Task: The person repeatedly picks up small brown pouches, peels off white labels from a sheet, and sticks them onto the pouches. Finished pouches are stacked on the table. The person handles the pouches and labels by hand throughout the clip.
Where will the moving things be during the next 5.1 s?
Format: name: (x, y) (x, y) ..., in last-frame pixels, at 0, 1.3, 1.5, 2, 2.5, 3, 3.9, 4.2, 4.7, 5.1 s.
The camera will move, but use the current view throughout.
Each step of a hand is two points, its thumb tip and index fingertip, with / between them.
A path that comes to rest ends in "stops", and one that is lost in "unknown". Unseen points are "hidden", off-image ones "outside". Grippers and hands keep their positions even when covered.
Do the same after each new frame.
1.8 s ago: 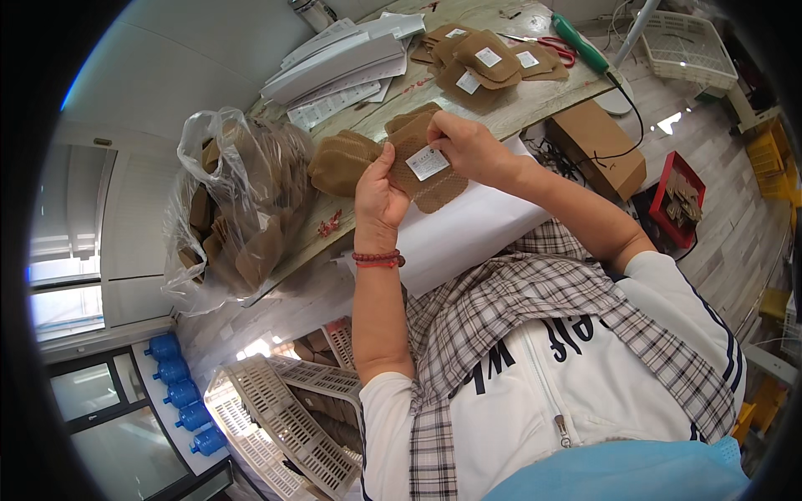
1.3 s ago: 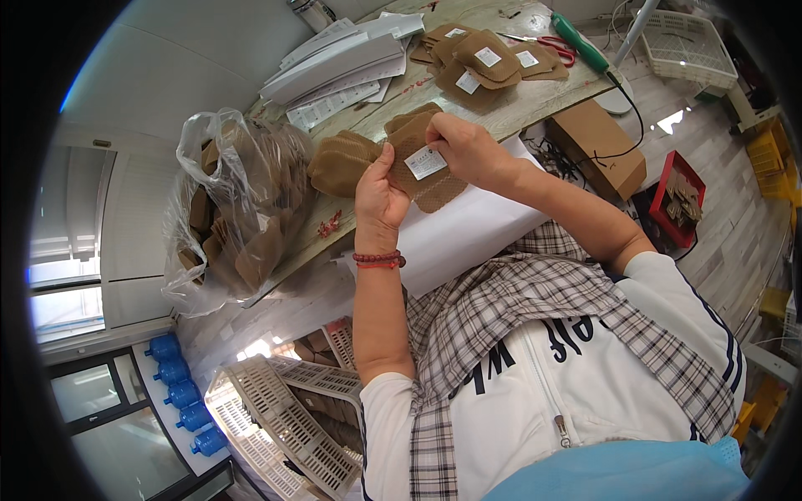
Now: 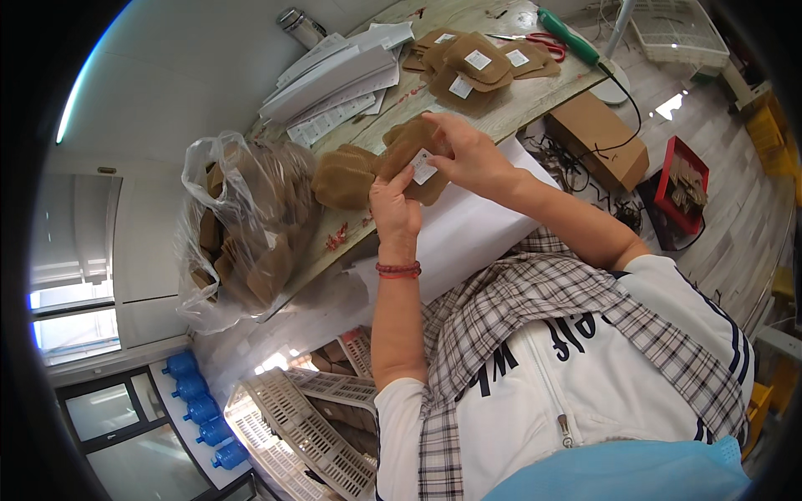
brown mesh pouch: (411, 155) (419, 145) (421, 145) (438, 144) (474, 62) (496, 53) stops
white printed label: (422, 165) (432, 153) (435, 158) (454, 138) (476, 90) (495, 49) stops
blank white backing sheet: (461, 228) (461, 228) (461, 228) (461, 228) (461, 228) (460, 216) (374, 301) (351, 286) (380, 274) hidden
left hand: (408, 166)/(400, 145) (433, 167)/(410, 141) (428, 164)/(414, 145) (439, 153)/(437, 146) (399, 196)/(398, 190) (431, 244)/(423, 227) (368, 319)/(380, 303) (366, 288)/(370, 283) (369, 281)/(363, 279) (355, 216)/(338, 216)
right hand: (432, 154)/(430, 119) (434, 125)/(434, 134) (433, 139)/(432, 145) (455, 116)/(458, 113) (453, 81)/(456, 42) (485, 154)/(474, 133) (380, 262)/(378, 256) (376, 278)/(367, 268) (389, 141)/(391, 138) (350, 188)/(358, 171)

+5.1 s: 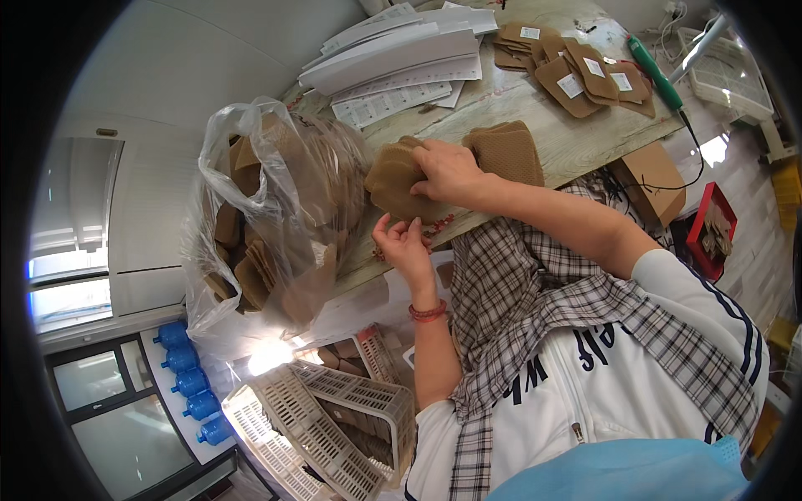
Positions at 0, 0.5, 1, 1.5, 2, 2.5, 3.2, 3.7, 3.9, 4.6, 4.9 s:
brown mesh pouch: (401, 182) (378, 140) (409, 180) (404, 175) (404, 176) (404, 177) (413, 193) stops
white sheet of labels: (395, 48) (395, 48) (395, 48) (395, 48) (395, 48) (395, 48) (398, 48) (402, 46) (385, 36) (549, 251) (546, 263)
left hand: (414, 218)/(392, 215) (362, 194)/(346, 191) (392, 195)/(394, 196) (413, 185)/(413, 205) (393, 189)/(388, 197) (397, 185)/(376, 189) (371, 236)/(362, 230) (380, 228)/(384, 218) (379, 214)/(399, 194) (472, 284)/(476, 266) (476, 283)/(478, 267)
right hand: (413, 187)/(424, 167) (385, 116)/(387, 115) (405, 152)/(406, 149) (389, 154)/(390, 142) (396, 143)/(402, 140) (405, 163)/(418, 148) (453, 55)/(450, 53) (467, 8)/(461, 7) outside (631, 304)/(634, 284) (620, 238)/(637, 201)

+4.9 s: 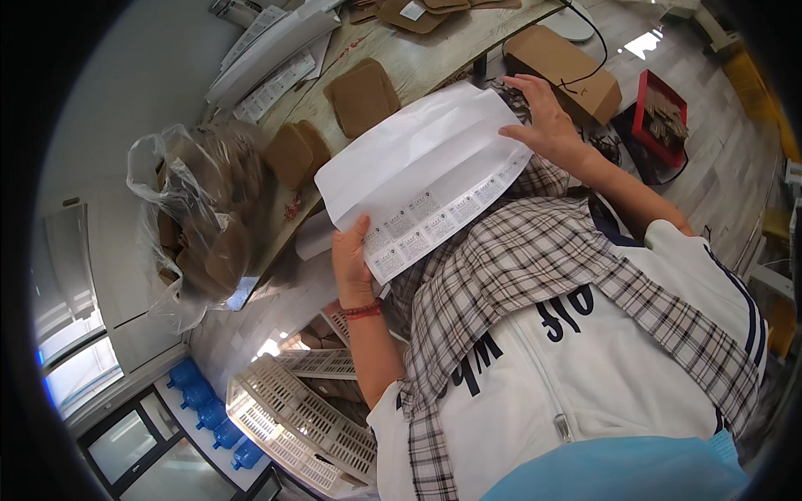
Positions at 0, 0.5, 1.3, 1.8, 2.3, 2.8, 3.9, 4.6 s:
white sheet of labels: (424, 178) (428, 179) (445, 171) (432, 199) (442, 194) (435, 192) (457, 191) (455, 205)
left hand: (365, 219)/(368, 205) (369, 250)/(330, 225) (327, 249)/(318, 231) (371, 238)/(353, 212) (378, 251)/(368, 230) (348, 226)/(353, 224) (402, 189)/(402, 186) (405, 193)/(406, 192)
right hand: (503, 130)/(505, 86) (513, 147)/(499, 123) (536, 108)/(537, 104) (521, 118)/(519, 114) (509, 102)/(508, 100) (490, 106)/(495, 111) (437, 168)/(429, 157) (441, 178)/(435, 173)

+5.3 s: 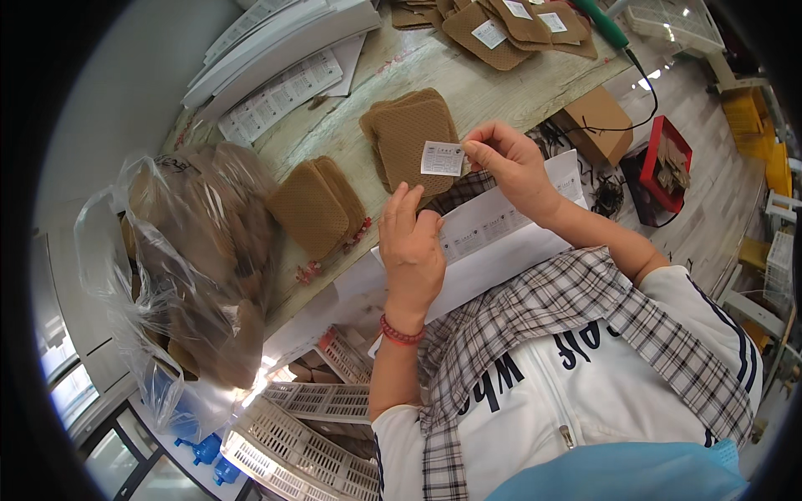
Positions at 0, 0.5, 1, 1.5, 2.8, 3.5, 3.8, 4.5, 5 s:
white printed label: (442, 159) (426, 154) (430, 156) (427, 158) (424, 157) (420, 155) (417, 152) (416, 147) (415, 141)
right hand: (467, 150)/(465, 149) (444, 140)/(449, 136) (448, 141)/(451, 137) (445, 143)/(449, 138) (443, 147)/(448, 141) (445, 142)/(445, 121) (438, 151)/(420, 134) (423, 124)/(426, 114) (407, 114)/(385, 104)

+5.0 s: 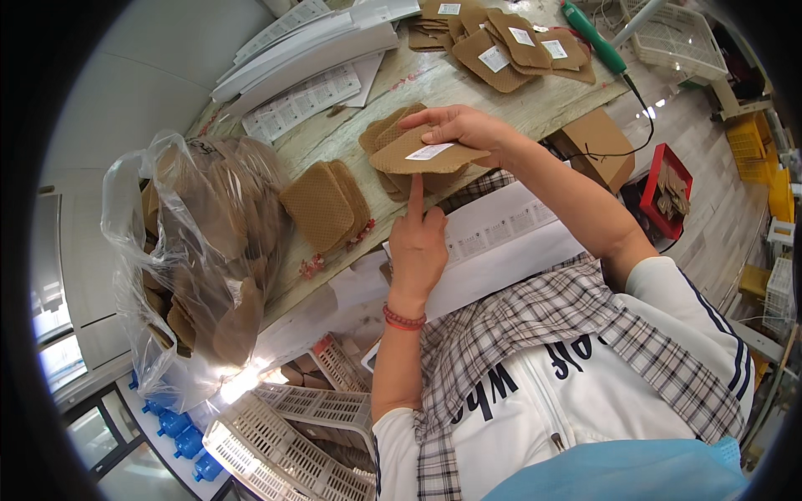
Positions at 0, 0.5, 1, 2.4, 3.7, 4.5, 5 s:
white sheet of labels: (495, 242) (497, 246) (501, 262) (510, 251) (511, 253) stops
brown mesh pouch: (426, 152) (518, 66) stops
white printed label: (429, 152) (519, 60) stops
white printed label: hidden hidden (442, 245) (439, 160) (436, 164) (431, 168) (427, 167)
left hand: (441, 224)/(437, 225) (445, 231)/(441, 230) (426, 247)/(424, 243) (434, 228)/(441, 223) (437, 227)/(442, 226) (438, 236)/(442, 235) (433, 229)/(436, 232)
right hand: (423, 126)/(403, 115) (468, 172)/(459, 152) (463, 236)/(449, 230) (444, 139)/(444, 139) (439, 147)/(442, 139) (429, 146)/(413, 121) (419, 149)/(406, 110)

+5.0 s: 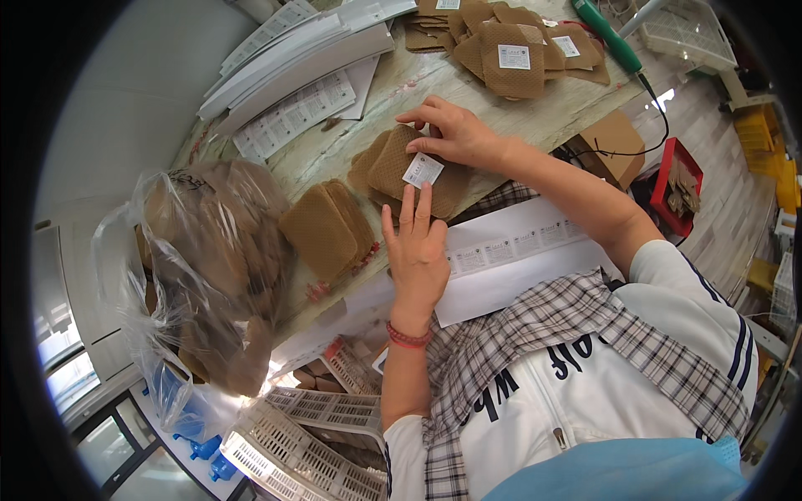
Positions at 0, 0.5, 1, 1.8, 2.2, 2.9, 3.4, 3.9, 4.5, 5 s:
white sheet of labels: (514, 256) (500, 251) (495, 247) (491, 244) (492, 245) (494, 239) (494, 238) (481, 222) (496, 235) (495, 238)
brown mesh pouch: (420, 169) (420, 169) (397, 176) (392, 184) (393, 181) (418, 187) (472, 45) (470, 62) stops
white printed label: (422, 172) (403, 171) (400, 168) (395, 171) (395, 169) (434, 160) (455, 94) (474, 37) hidden hidden
brown mesh pouch: hidden hidden hidden hidden hidden (371, 184) (371, 184) (435, 143) (431, 154) (431, 154)
left hand: (433, 233)/(436, 236) (420, 232)/(422, 236) (417, 229)/(418, 232) (414, 227)/(417, 229) (415, 227)/(417, 229) (416, 223)/(416, 223) (412, 226)/(412, 226) (401, 216)/(399, 216) (406, 240)/(409, 235) (397, 247)/(402, 244)
right hand: (412, 154)/(396, 117) (412, 152)/(397, 124) (398, 146)/(396, 134) (400, 148)/(405, 148) (394, 157)/(392, 142) (418, 128)/(429, 125) (434, 62)/(438, 36) (438, 127)/(437, 98) (434, 233)/(426, 223) (435, 242)/(426, 237)

